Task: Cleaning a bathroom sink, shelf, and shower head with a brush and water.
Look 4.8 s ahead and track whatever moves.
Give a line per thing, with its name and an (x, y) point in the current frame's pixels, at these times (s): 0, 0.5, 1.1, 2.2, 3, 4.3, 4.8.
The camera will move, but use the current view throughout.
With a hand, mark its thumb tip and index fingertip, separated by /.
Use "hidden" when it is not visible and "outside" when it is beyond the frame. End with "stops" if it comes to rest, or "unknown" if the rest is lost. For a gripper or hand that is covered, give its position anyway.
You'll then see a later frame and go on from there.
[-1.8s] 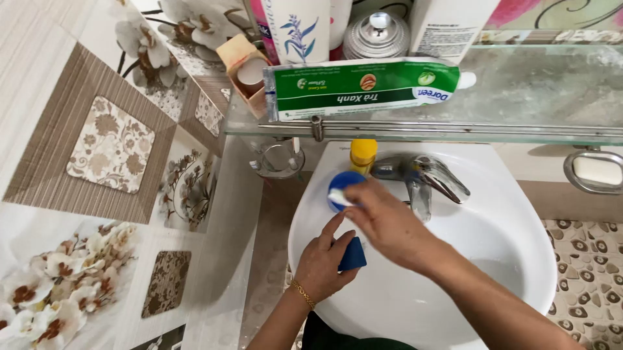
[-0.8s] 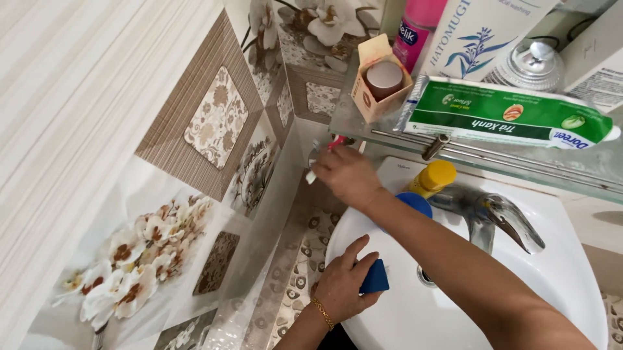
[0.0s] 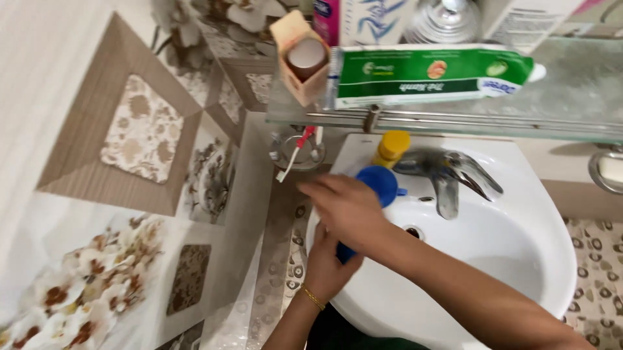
blue scrub brush: (346, 253) (394, 270) (426, 231) (424, 275) (436, 280) (536, 223) (501, 207)
blue plastic mug: (377, 185) (377, 185) (377, 185) (440, 225) (438, 231) (429, 243) (433, 245)
chrome faucet lever: (474, 173) (474, 173) (463, 180) (477, 177) stops
left hand: (362, 255)/(350, 223) (401, 269)/(389, 234) (430, 224)/(395, 185) (428, 263)/(425, 251) (424, 250)/(423, 253) (408, 246)/(403, 260) (411, 247)/(407, 261)
right hand: (316, 202)/(304, 185) (425, 259)/(423, 242) (499, 194)/(488, 184) (491, 218)/(505, 195) (436, 278)/(425, 273) (528, 247)/(531, 209) (483, 229)/(503, 181)

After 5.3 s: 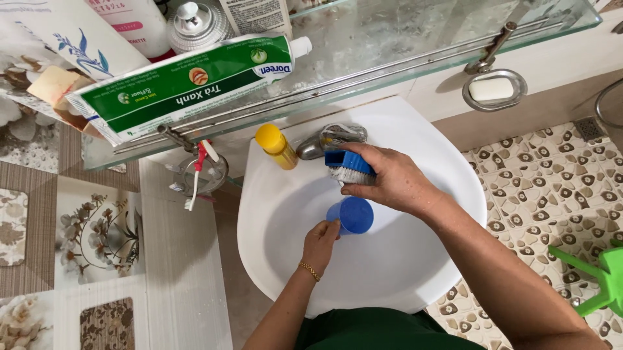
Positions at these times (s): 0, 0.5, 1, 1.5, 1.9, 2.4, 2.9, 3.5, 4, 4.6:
blue scrub brush: (350, 166) (352, 164) (412, 188) outside outside outside outside outside outside (521, 13)
blue plastic mug: (351, 216) (345, 206) (353, 229) (479, 60) outside outside outside outside outside outside
chrome faucet lever: (339, 135) (339, 137) (360, 145) stops
left hand: (337, 220)/(340, 235) (333, 214)/(339, 227) (328, 244)/(325, 251) (417, 81)/(359, 105) outside outside outside outside outside outside
right hand: (346, 194)/(340, 146) (349, 190)/(346, 142) (401, 214)/(401, 174) (505, 7)/outside outside (442, 30)/outside (408, 18)/outside (562, 4)/outside outside (521, 39)/(492, 6)

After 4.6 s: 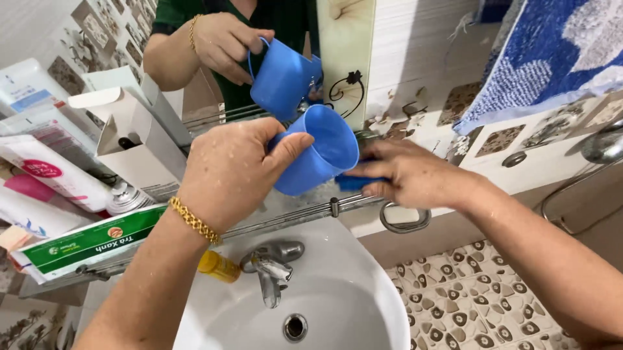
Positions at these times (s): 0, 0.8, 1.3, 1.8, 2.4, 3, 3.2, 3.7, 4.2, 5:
blue scrub brush: (360, 180) (360, 152) (313, 149) (345, 163) (337, 164) (319, 173) (337, 143) (284, 150) (236, 208) (272, 168)
blue plastic mug: (316, 150) (289, 161) (238, 170) (215, 181) (205, 187) (214, 180) (215, 183) (210, 170) (189, 173) (166, 193)
left hand: (309, 139)/(280, 152) (282, 156)/(253, 170) (232, 166)/(209, 181) (204, 175)/(183, 190) (194, 178)/(174, 196) (202, 172)/(182, 185) (203, 176)/(184, 191) (211, 164)/(174, 170) (187, 162)/(153, 174) (153, 183)/(128, 201)
right hand: (363, 196)/(341, 175) (360, 164)/(346, 147) (311, 164)/(295, 146) (356, 180)/(329, 165) (352, 187)/(320, 172) (325, 195)/(302, 176) (341, 167)/(322, 148) (283, 181)/(271, 169) (248, 221)/(226, 207) (282, 188)/(259, 170)

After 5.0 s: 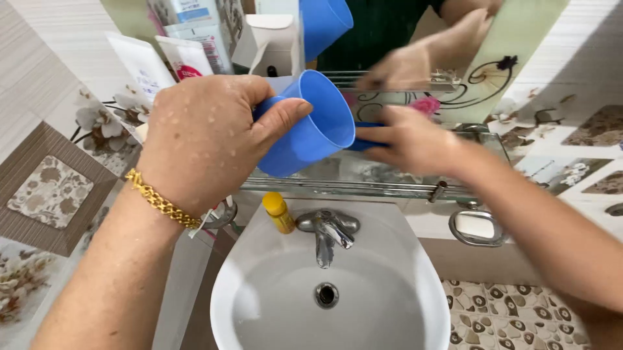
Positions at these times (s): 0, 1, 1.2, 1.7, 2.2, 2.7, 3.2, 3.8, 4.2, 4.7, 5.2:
blue scrub brush: (368, 137) (391, 164) (382, 170) (360, 186) (337, 203) (328, 207) (341, 205) (464, 203) (529, 204) (520, 176) (449, 169)
blue plastic mug: (308, 123) (318, 145) (311, 151) (304, 156) (297, 166) (301, 168) (334, 158) (432, 150) (421, 140) (476, 121) (392, 115)
left hand: (306, 108)/(269, 121) (315, 139)/(264, 150) (308, 148)/(258, 161) (296, 155)/(254, 163) (281, 161)/(237, 172) (296, 173)/(259, 167) (320, 158)/(286, 156) (434, 152)/(388, 138) (419, 142)/(374, 131) (482, 133)/(449, 115) (385, 127)/(349, 113)
right hand: (372, 160)/(354, 136) (396, 185)/(366, 165) (361, 176)/(344, 157) (340, 177)/(331, 164) (347, 214)/(314, 198) (343, 214)/(321, 204) (354, 214)/(322, 207) (447, 218)/(437, 203) (514, 217)/(524, 199) (503, 198)/(512, 166) (457, 175)/(434, 159)

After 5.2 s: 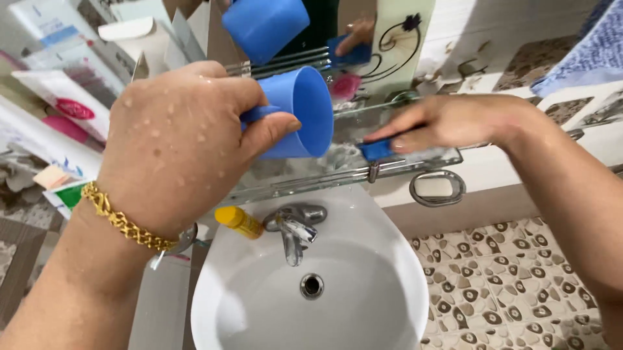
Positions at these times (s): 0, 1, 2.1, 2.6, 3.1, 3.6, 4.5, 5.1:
blue scrub brush: (384, 147) (341, 153) (321, 141) (295, 166) (309, 249) (303, 238) (387, 269) (387, 276)
blue plastic mug: (292, 113) (208, 153) (242, 121) (281, 285) (296, 279) (300, 274) (306, 284) (306, 284)
chrome faucet lever: (298, 227) (298, 227) (298, 227) (298, 227) (287, 230) (284, 223) (291, 219) (291, 219)
left hand: (287, 128)/(247, 119) (201, 177)/(172, 179) (240, 168)/(204, 168) (258, 305)/(253, 305) (283, 287)/(289, 300) (289, 278)/(294, 292) (295, 289)/(299, 303) (295, 289)/(301, 300)
right hand: (391, 152)/(368, 139) (353, 154)/(334, 151) (323, 164)/(305, 140) (312, 172)/(289, 147) (298, 270)/(309, 240) (294, 254)/(304, 224) (380, 286)/(390, 264) (380, 294)/(391, 265)

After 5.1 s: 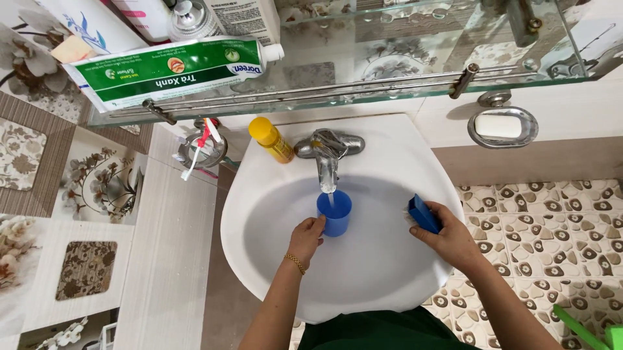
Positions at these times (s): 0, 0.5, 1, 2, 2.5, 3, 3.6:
blue scrub brush: (422, 215) (419, 215) (416, 217) (413, 220) (413, 222) (397, 220) (360, 235)
blue plastic mug: (334, 213) (332, 212) (331, 212) (309, 7) outside (278, 26) (299, 235)
left hand: (323, 215)/(327, 226) (322, 215)/(327, 227) (321, 216)/(325, 226) outside outside (280, 43)/(229, 23) (305, 241)/(294, 241)
right hand: (412, 230)/(427, 204) (409, 233)/(423, 207) (407, 234)/(420, 206) (408, 238)/(416, 207) (409, 241)/(415, 209) (393, 237)/(397, 209) (353, 231)/(358, 224)

